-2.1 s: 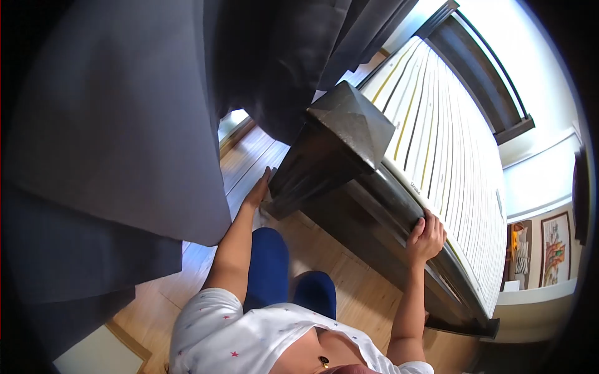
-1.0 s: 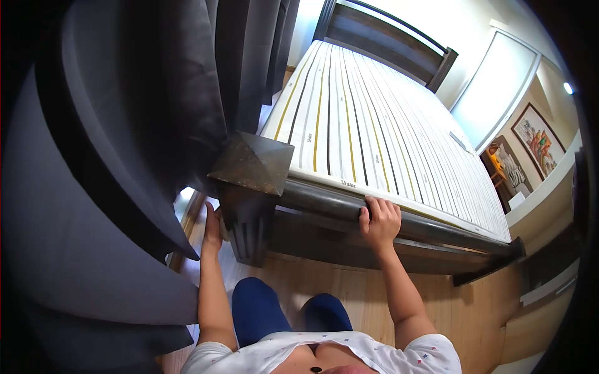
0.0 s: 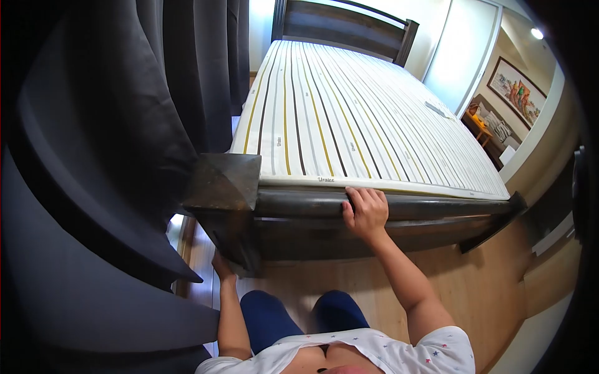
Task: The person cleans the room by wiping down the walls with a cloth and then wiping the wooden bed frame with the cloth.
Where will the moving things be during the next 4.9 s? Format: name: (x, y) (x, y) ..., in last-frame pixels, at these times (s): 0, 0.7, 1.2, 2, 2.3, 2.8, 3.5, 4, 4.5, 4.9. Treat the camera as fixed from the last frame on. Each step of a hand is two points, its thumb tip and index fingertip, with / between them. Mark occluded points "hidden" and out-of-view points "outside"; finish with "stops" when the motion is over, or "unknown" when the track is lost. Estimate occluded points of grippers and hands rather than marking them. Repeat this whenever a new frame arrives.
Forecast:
grey cleaning cloth: (257, 275) (337, 248) (350, 200) (460, 216) (459, 217) (482, 211) (462, 215) (465, 220) (458, 216) (459, 216)
left hand: (219, 244)/(226, 239) (333, 229)/(332, 207) (339, 160)/(328, 163) (331, 171)/(313, 175) (322, 172)/(304, 179) (321, 170)/(307, 179) (322, 167)/(307, 179) (325, 167)/(310, 177) (328, 167)/(312, 177) (321, 167)/(307, 179)
right hand: (347, 202)/(350, 189) (366, 209)/(368, 188) (343, 206)/(349, 193) (469, 195)/(467, 197) (464, 200)/(462, 200) (486, 195)/(484, 198) (464, 204)/(464, 202) (469, 196)/(469, 198) (466, 192)/(463, 196) (468, 193)/(464, 198)

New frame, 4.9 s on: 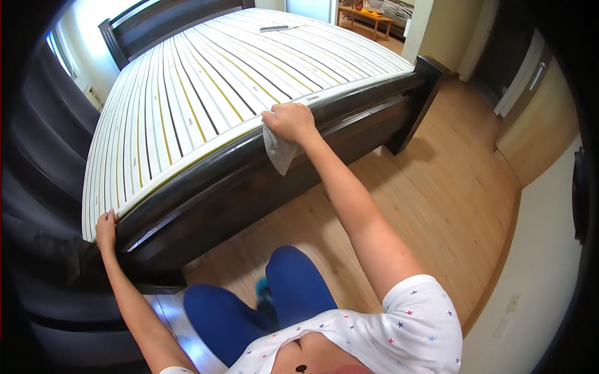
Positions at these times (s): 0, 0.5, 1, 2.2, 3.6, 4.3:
grey cleaning cloth: (279, 148) (277, 149) (278, 135) (417, 81) (321, 149) (244, 185)
left hand: (110, 209)/(113, 221) (108, 207)/(113, 216) (103, 208)/(108, 216) (129, 199)/(133, 213) (233, 370)/(333, 345) outside
right hand: (267, 113)/(278, 118) (266, 113)/(278, 118) (274, 122)/(278, 115) (415, 72)/(422, 71) (317, 129)/(321, 126) (232, 195)/(223, 181)

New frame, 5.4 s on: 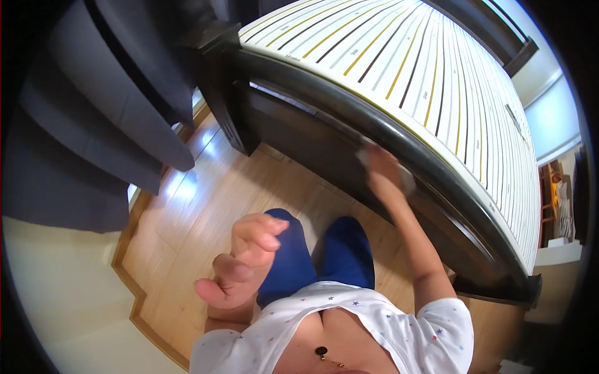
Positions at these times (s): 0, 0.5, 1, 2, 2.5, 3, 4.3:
grey cleaning cloth: (388, 170) (305, 118) (460, 242) (451, 248) (388, 172) (425, 267) (301, 120)
left hand: (195, 289)/(244, 287) (229, 226)/(262, 214) (242, 171)/(262, 166) (340, 81)/(335, 78) (339, 81)/(335, 78) (341, 82)/(336, 78) (330, 130)/(321, 116)
right hand: (366, 156)/(370, 148) (290, 115)/(281, 99) (458, 235)/(471, 228) (440, 241)/(454, 240) (367, 180)/(371, 156) (419, 268)/(423, 263) (411, 182)/(412, 179)

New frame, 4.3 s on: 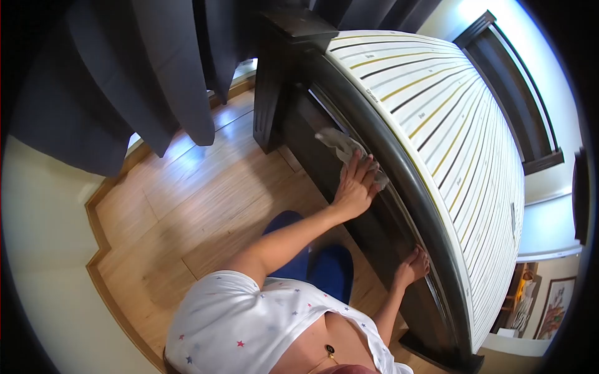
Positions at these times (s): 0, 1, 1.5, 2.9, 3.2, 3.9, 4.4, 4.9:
grey cleaning cloth: (350, 154) (312, 95) (291, 173) (341, 221) (311, 141) (413, 139) (441, 279) (519, 245)
left hand: (373, 177)/(371, 160) (316, 110)/(313, 95) (291, 173)/(287, 170) (334, 212)/(339, 209) (314, 151)/(320, 140) (408, 136)/(406, 134) (460, 222)/(442, 216) (531, 211)/(518, 207)
right hand: (417, 250)/(418, 246) (418, 250)/(419, 246) (418, 250)/(418, 247) (418, 248)/(417, 248) (412, 236)/(413, 242) (404, 242)/(406, 239) (429, 348)/(426, 343) (463, 312)/(463, 317)

